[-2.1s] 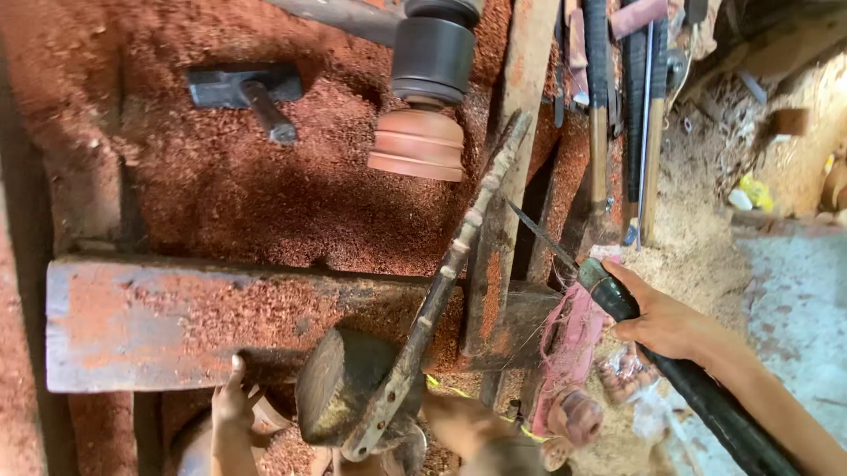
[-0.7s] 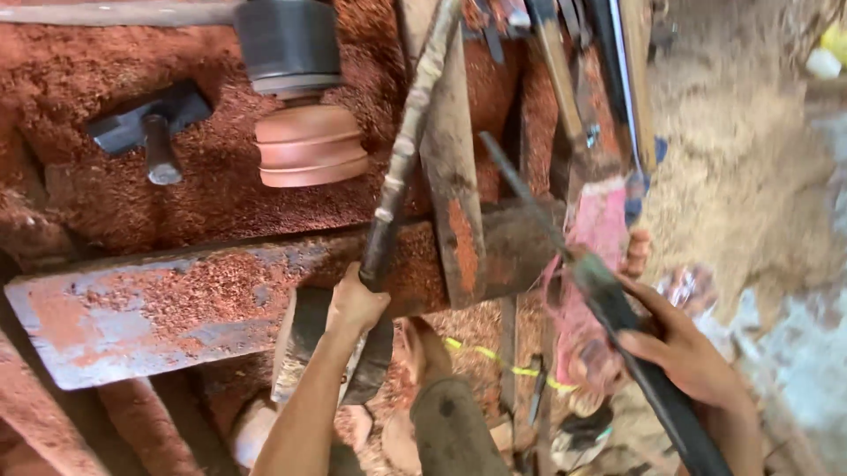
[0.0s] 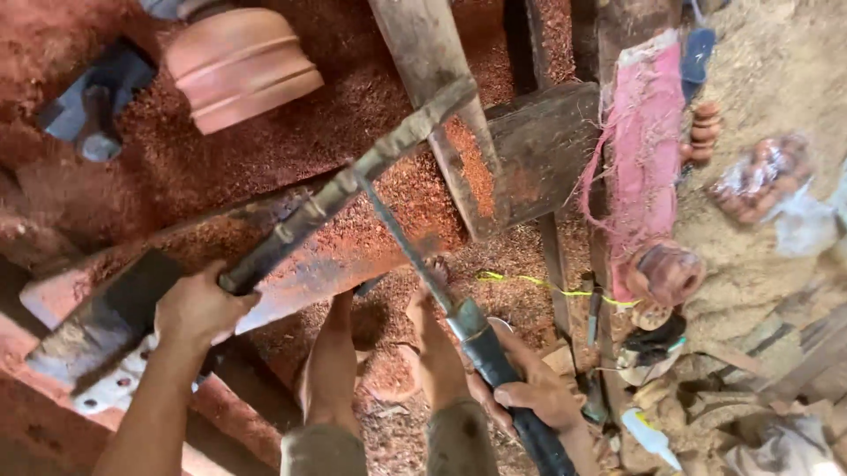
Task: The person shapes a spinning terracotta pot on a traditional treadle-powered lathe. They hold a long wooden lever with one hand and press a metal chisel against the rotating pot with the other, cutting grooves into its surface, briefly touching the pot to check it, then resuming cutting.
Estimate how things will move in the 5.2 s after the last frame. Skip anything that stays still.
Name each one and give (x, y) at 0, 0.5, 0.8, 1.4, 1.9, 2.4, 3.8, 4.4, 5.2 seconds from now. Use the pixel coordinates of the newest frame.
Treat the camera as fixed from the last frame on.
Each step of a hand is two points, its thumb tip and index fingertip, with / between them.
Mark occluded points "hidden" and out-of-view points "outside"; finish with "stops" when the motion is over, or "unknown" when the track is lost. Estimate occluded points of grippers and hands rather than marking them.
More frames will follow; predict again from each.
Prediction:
metal chisel with black wrapped handle: (479, 344) (457, 291) (448, 282) (437, 277) (439, 277) (441, 277) (437, 279) (443, 276) (448, 273)
long notched tool-rest lever with holes: (281, 243) (331, 233) (332, 235) (342, 227) (343, 226) (345, 226) (342, 222) (345, 225) (338, 232)
left hand: (259, 298)/(227, 264) (358, 216)/(389, 150) (375, 209)/(378, 161) (373, 218)/(368, 159) (387, 206)/(370, 163) (386, 207)/(367, 165) (381, 201)/(370, 166) (376, 213)/(367, 169) (382, 214)/(362, 165)
right hand: (504, 396)/(474, 330) (465, 343)/(464, 265) (452, 327)/(455, 256) (444, 323)/(444, 259) (452, 320)/(448, 260) (454, 319)/(449, 259) (448, 321)/(447, 262) (457, 317)/(450, 255) (471, 306)/(456, 257)

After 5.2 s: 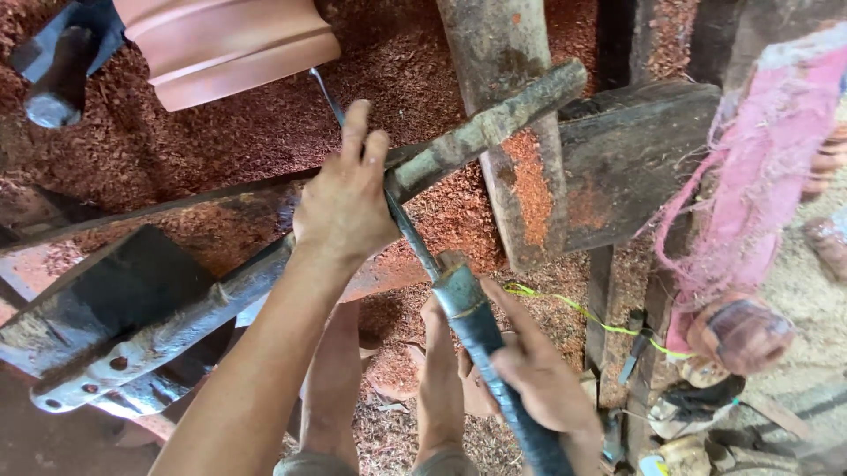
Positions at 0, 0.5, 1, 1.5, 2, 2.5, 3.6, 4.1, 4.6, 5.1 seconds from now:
metal chisel with black wrapped handle: (467, 311) (476, 313) (464, 303) (450, 314) (434, 321) (442, 318) (440, 323) (432, 325) (441, 327) (464, 318)
long notched tool-rest lever with holes: (324, 230) (308, 223) (308, 226) (306, 227) (302, 230) (303, 229) (301, 234) (301, 231) (300, 238) (306, 243)
left hand: (392, 213)/(375, 139) (369, 192)/(393, 113) (381, 200)/(370, 132) (378, 196)/(374, 133) (381, 190)/(375, 134) (378, 193)/(371, 134) (382, 197)/(377, 141) (371, 191)/(379, 140) (376, 200)/(379, 143) (369, 208)/(372, 153)
right hand: (489, 371)/(483, 287) (498, 411)/(491, 293) (488, 396)/(477, 278) (468, 407)/(468, 290) (443, 418)/(453, 300) (455, 413)/(459, 299) (450, 415)/(457, 302) (439, 421)/(452, 309) (452, 420)/(461, 309) (486, 405)/(481, 297)

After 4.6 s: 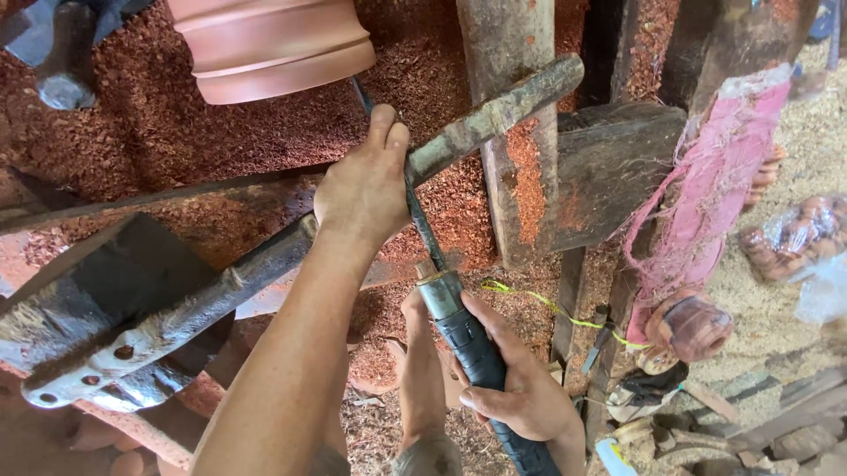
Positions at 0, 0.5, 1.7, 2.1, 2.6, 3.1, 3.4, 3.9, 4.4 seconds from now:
metal chisel with black wrapped handle: (450, 315) (469, 307) (470, 309) (462, 314) (451, 318) (439, 322) (434, 323) stops
right hand: (464, 401)/(468, 299) (492, 386)/(484, 288) (489, 389)/(484, 292) (477, 399)/(476, 297) (459, 406)/(468, 305) (443, 413)/(456, 309) (435, 413)/(450, 309) stops

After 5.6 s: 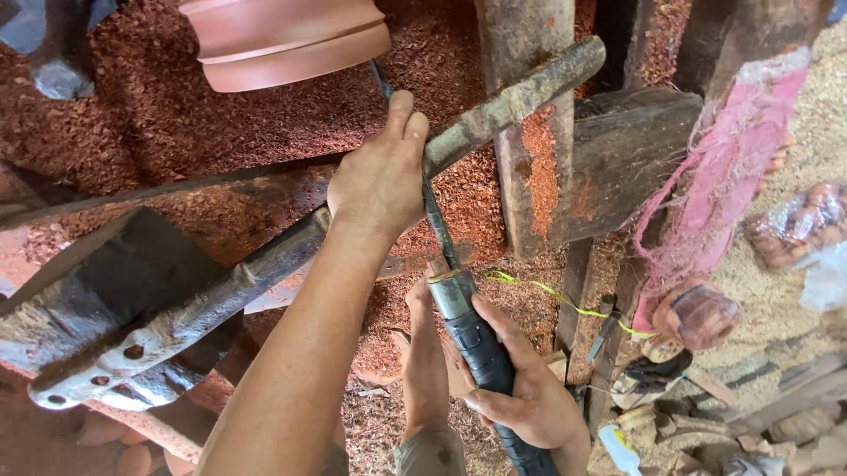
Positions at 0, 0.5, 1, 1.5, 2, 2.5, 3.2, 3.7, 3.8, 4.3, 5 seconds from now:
metal chisel with black wrapped handle: (462, 316) (472, 308) (487, 301) (457, 308) (468, 309) (477, 307) (489, 298) (491, 297) (488, 300) (476, 307) (461, 316)
long notched tool-rest lever with holes: (322, 221) (320, 226) (327, 228) (318, 231) (319, 234) (323, 240) (326, 243) (326, 245) (326, 248) (318, 243) (310, 243)
left hand: (390, 181)/(409, 135) (402, 178)/(412, 137) (402, 196)/(403, 136) (389, 205)/(398, 134) (389, 199)/(396, 138) (399, 208)/(395, 144) (395, 216)/(386, 157) (397, 217)/(387, 161) (397, 217)/(387, 159) (394, 201)/(388, 152) (390, 185)/(392, 146)
right hand: (471, 403)/(478, 302) (488, 392)/(487, 294) (508, 380)/(493, 286) (474, 394)/(469, 293) (492, 392)/(479, 293) (508, 385)/(487, 292) (524, 367)/(496, 281) (527, 364)/(497, 278) (524, 369)/(493, 280) (507, 384)/(487, 287) (481, 397)/(475, 296)

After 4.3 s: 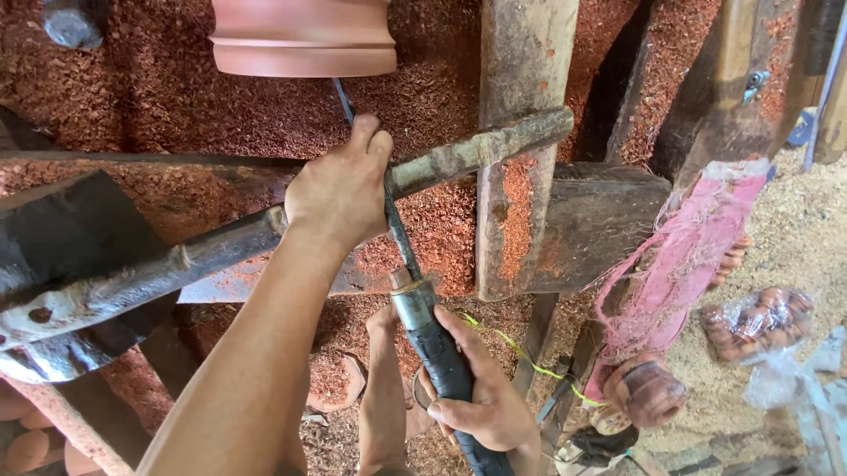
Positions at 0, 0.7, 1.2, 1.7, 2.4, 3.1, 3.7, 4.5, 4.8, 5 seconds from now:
metal chisel with black wrapped handle: (423, 327) (406, 331) (405, 329) (432, 323) (438, 322) (438, 321) (434, 324) (429, 325) (425, 325) (421, 327)
left hand: (366, 200)/(371, 152) (365, 184)/(377, 148) (361, 196)/(388, 139) (365, 201)/(374, 150) (375, 212)/(370, 160) (368, 221)/(366, 162) (363, 220)/(361, 165) (365, 202)/(366, 162) (364, 199)/(368, 155) (368, 199)/(371, 150)
right hand: (436, 412)/(439, 310) (404, 420)/(425, 315) (400, 421)/(424, 315) (447, 406)/(450, 309) (460, 396)/(450, 308) (462, 396)/(451, 309) (458, 398)/(446, 310) (448, 401)/(443, 307) (440, 406)/(440, 309) (434, 412)/(437, 311)

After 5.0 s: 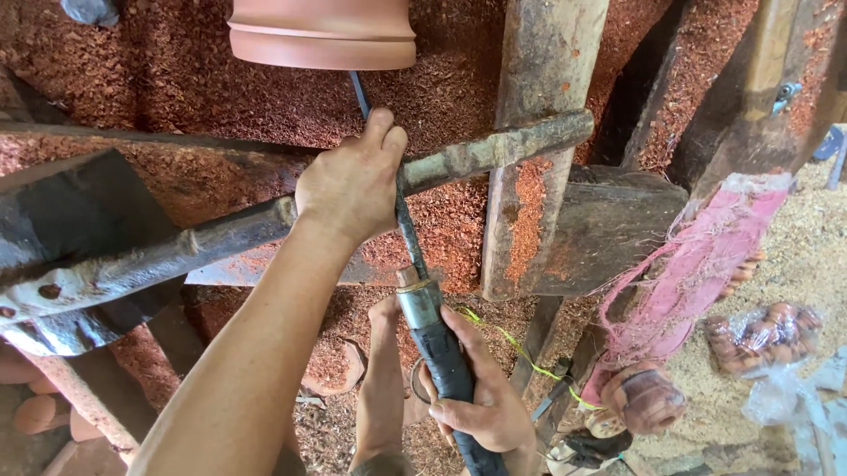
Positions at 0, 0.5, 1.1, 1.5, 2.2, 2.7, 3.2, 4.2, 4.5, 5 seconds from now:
metal chisel with black wrapped handle: (429, 327) (417, 333) (497, 453) (498, 395) (449, 339) (473, 376) (527, 412) (538, 329) (528, 337) (508, 329)
long notched tool-rest lever with holes: (291, 212) (282, 215) (327, 225) (327, 225) (327, 225) (277, 184) (260, 181) (256, 203) (249, 197) (232, 174)
left hand: (382, 194)/(388, 146) (389, 183)/(401, 137) (343, 45)/outside (350, 82)/(421, 55) unknown
right hand: (438, 413)/(446, 311) (412, 426)/(437, 315) outside/(531, 459) (486, 453)/(525, 408) (443, 378)/(469, 332) (449, 423)/(485, 353) (521, 468)/(537, 378) (517, 365)/(561, 311) (512, 368)/(548, 323) (494, 359)/(525, 315)

